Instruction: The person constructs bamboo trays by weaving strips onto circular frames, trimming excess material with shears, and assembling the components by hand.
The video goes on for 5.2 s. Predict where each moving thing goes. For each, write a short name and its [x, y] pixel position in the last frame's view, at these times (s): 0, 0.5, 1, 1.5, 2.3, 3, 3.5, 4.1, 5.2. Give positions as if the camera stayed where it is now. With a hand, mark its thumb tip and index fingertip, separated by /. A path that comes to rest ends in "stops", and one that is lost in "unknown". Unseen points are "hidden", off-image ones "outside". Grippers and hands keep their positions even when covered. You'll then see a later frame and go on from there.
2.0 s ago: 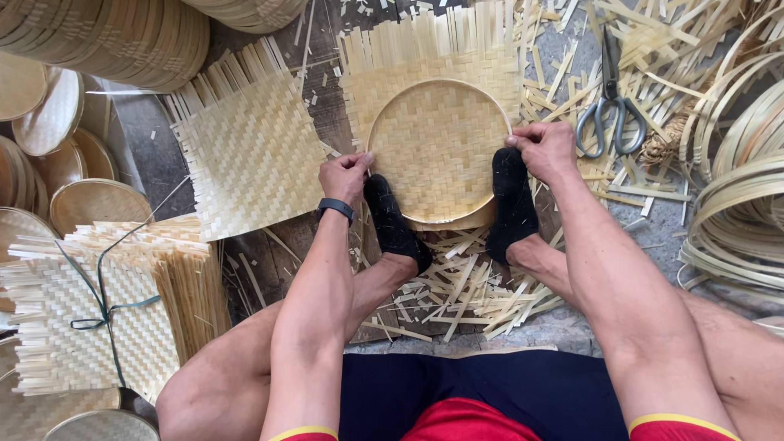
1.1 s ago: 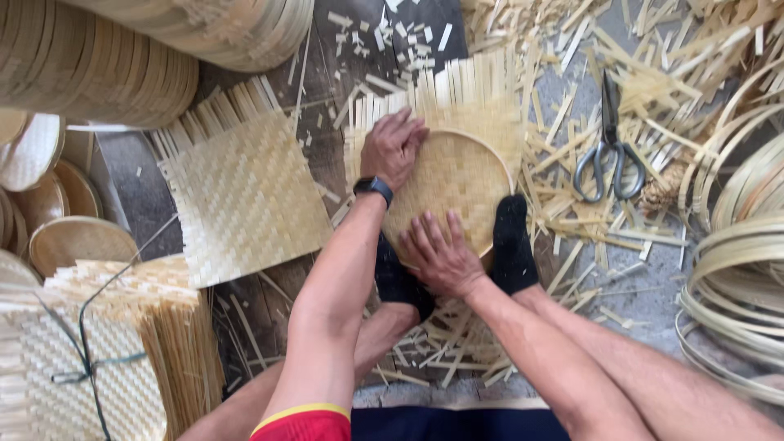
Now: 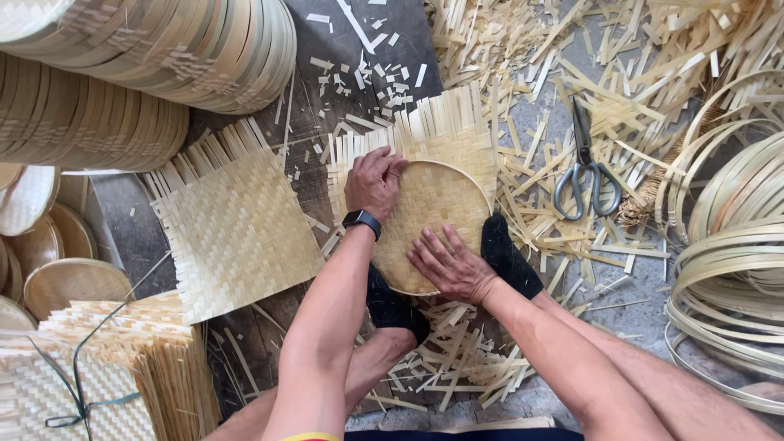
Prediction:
woven bamboo tray mat: [425, 213] [421, 210] [426, 216] [413, 225] [415, 233] [418, 238] [421, 237] [444, 226] [444, 226]
left hand: [405, 160]/[397, 156] [401, 159]/[395, 153] [404, 166]/[404, 160] [398, 162]/[397, 163] [404, 157]/[391, 177] [352, 189]/[360, 205] [356, 186]/[364, 202] [348, 225]/[342, 224] [385, 199]/[367, 190]
right hand: [428, 275]/[409, 247] [395, 289]/[394, 255] [400, 287]/[397, 266] [415, 163]/[414, 159] [442, 157]/[451, 182] [356, 181]/[386, 178] [381, 175]/[399, 165] [579, 258]/[587, 242] [531, 212]/[526, 205]

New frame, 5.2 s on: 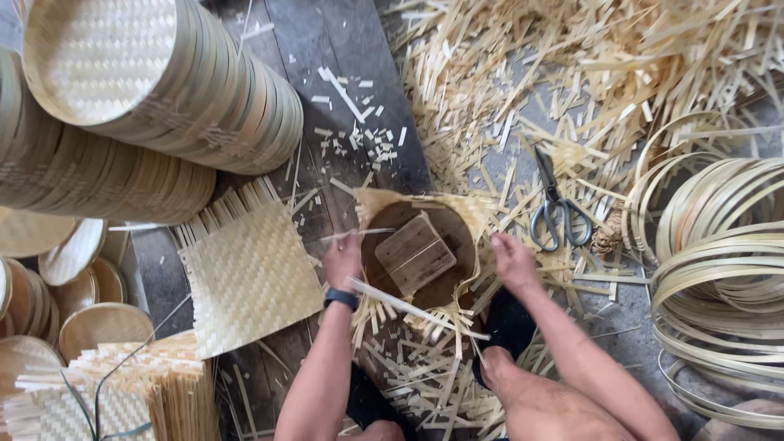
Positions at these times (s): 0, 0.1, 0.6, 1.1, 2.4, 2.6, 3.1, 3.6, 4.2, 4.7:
round bamboo hoop rim: [418, 254] [418, 254] [415, 247] [417, 254] [418, 260] [418, 264] [423, 267] [418, 261] [415, 265] [411, 269]
woven bamboo tray mat: [423, 254] [423, 254] [419, 247] [420, 251] [420, 258] [419, 261] [423, 267] [418, 261] [415, 262] [411, 267]
round wooden mold with block base: [416, 252] [416, 252] [419, 247] [418, 251] [422, 255] [421, 259] [425, 265] [418, 258] [418, 263] [416, 269]
large metal shears: [554, 202] [554, 202] [546, 213] [542, 273] [482, 231] [492, 236] [499, 243] [480, 230] [470, 229] [466, 226]
bunch of bamboo offcuts: hidden hidden hidden hidden hidden hidden [475, 226] [492, 219] [523, 196] [485, 198]
left hand: [360, 231]/[347, 225] [402, 249]/[361, 217] [444, 281]/[419, 214] [448, 270]/[389, 218] [442, 279]/[401, 216] [436, 289]/[410, 217] [425, 304]/[424, 225] [455, 272]/[400, 224] [439, 294]/[424, 230] [421, 307]/[434, 242]
right hand: [497, 240]/[494, 235] [518, 238]/[524, 231] [542, 250]/[562, 234] [526, 290]/[542, 299] [489, 240]/[512, 232] [506, 241]/[522, 239] [497, 244]/[517, 237] [493, 239]/[515, 225] [489, 231]/[494, 222] [485, 233]/[494, 230]

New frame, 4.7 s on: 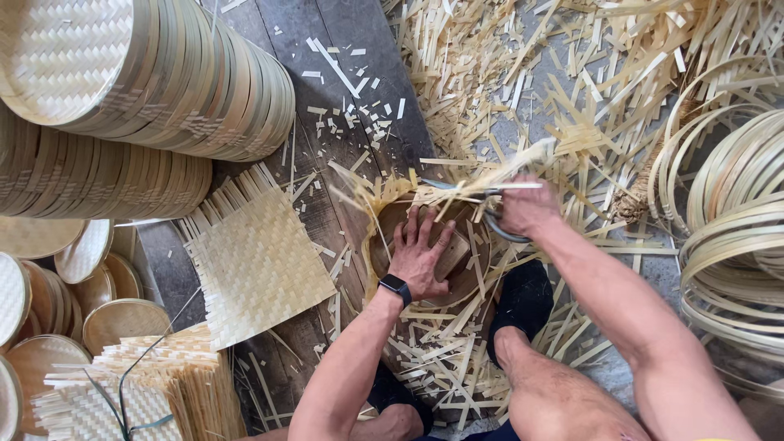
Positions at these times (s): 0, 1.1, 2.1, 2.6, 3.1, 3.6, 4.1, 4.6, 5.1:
large metal shears: [488, 205] [496, 204] [491, 207] [488, 209] [503, 232] [515, 233] [524, 240] [517, 239] [527, 240]
bunch of bamboo offcuts: [508, 172] [520, 213] [502, 206] [516, 208] [512, 197] [525, 196] [540, 206] [540, 202] [531, 194]
left hand: [439, 289]/[453, 223] [464, 266]/[425, 204] [445, 296]/[457, 226] [466, 256]/[406, 218] [462, 271]/[427, 214] [453, 284]/[439, 221] [454, 287]/[444, 221] [450, 290]/[447, 226] [464, 283]/[424, 215]
right hand: [508, 210]/[518, 206] [543, 223]/[549, 201] [530, 215]/[528, 205] [526, 209]/[527, 201] [524, 198]/[527, 186] [532, 215]/[534, 202] [535, 227]/[546, 208] [532, 217]/[531, 213] [540, 216]/[533, 216]

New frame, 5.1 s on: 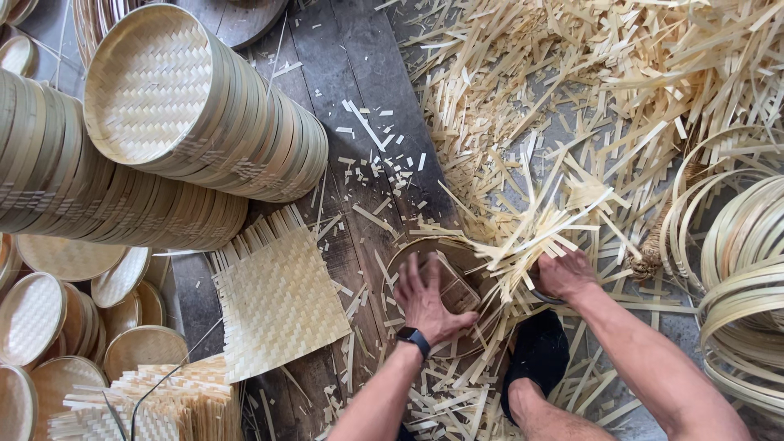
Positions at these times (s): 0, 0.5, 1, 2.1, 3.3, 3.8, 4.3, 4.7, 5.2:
round bamboo hoop rim: [445, 296] [448, 297] [440, 298] [440, 303] [443, 310] [436, 308] [438, 307] [439, 277] [438, 275]
round wooden mold with block base: [447, 294] [447, 295] [441, 297] [443, 299] [445, 313] [436, 308] [435, 304] [436, 277] [436, 276]
large metal shears: [534, 282] [532, 276] [524, 268] [598, 161] [553, 248] stops
bunch of bamboo offcuts: [537, 236] [535, 233] [539, 228] [601, 131] [630, 162] stops
left hand: [474, 323]/[435, 254] [464, 331]/[436, 255] [464, 341]/[450, 262] [464, 332]/[457, 272] [467, 256]/[455, 252] [390, 277]/[386, 280] [385, 277]/[386, 278] [403, 306]/[409, 308] [428, 324]/[424, 320]
right hand: [546, 259]/[540, 258] [533, 265]/[537, 251] [524, 266]/[533, 250] [572, 174]/[595, 188] [485, 280]/[490, 281] [487, 300]/[493, 296] [490, 289]/[490, 292] [492, 283]/[493, 294] [487, 301]/[492, 278]

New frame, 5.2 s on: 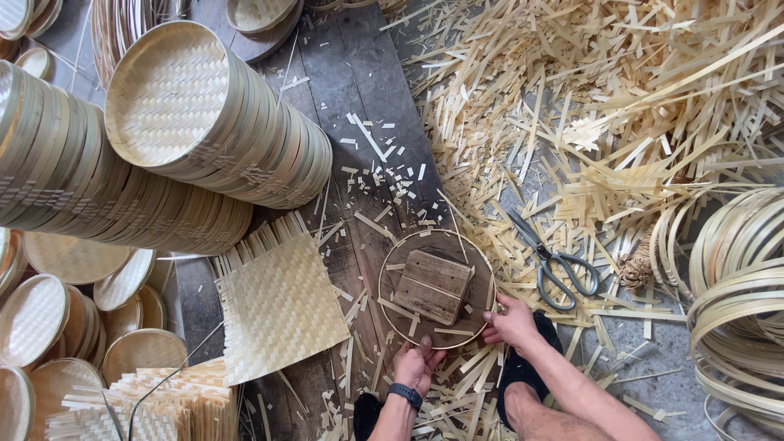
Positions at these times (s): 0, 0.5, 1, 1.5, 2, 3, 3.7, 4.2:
round bamboo hoop rim: [437, 289] [427, 264] [433, 258] [428, 268] [361, 276] [430, 282] [435, 223] [145, 79]
woven bamboo tray mat: hidden hidden hidden [427, 268] [361, 276] [430, 282] [435, 223] [145, 79]
round wooden mold with block base: [435, 288] [439, 265] [444, 257] [461, 264] [445, 283] hidden [419, 311] [419, 311]
left hand: [427, 337]/[423, 335] [399, 317]/[396, 294] [403, 273]/[399, 254] [393, 268]/[394, 252] [291, 282]/[308, 288] [370, 258]/[362, 252] [390, 283]/[405, 271] [162, 147]/[176, 130]
right hand: [485, 315]/[489, 293] [447, 293]/[486, 237] [428, 295]/[485, 229] [460, 309]/[499, 243] [497, 288]/[471, 286] [509, 321]/[510, 317] [512, 314]/[513, 311] [509, 308]/[511, 306]

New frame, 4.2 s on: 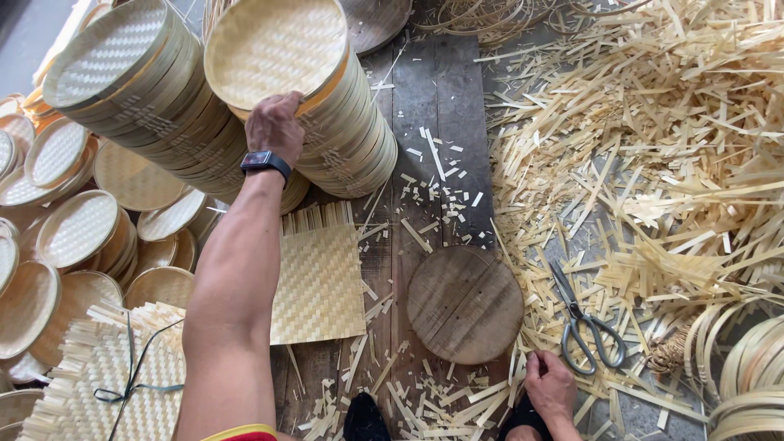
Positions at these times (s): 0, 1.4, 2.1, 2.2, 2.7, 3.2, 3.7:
round bamboo hoop rim: [277, 49] [291, 61] stops
woven bamboo tray mat: [277, 49] [291, 61] stops
square woven bamboo mat: [312, 277] [307, 276] [462, 297] [469, 300] [480, 295] [469, 299] [461, 292]
left hand: [284, 107]/[300, 96] [310, 334]/[314, 307] [460, 364]/[477, 355] [471, 377]/[489, 368] [418, 292]/[410, 292] [407, 297]/[405, 304] [381, 288]/[365, 287]
right hand: [532, 355]/[533, 353] [532, 354]/[532, 354] [565, 323]/[538, 320] [548, 321]/[538, 315] [533, 319]/[534, 319] [523, 319]/[525, 320] [752, 433]/outside

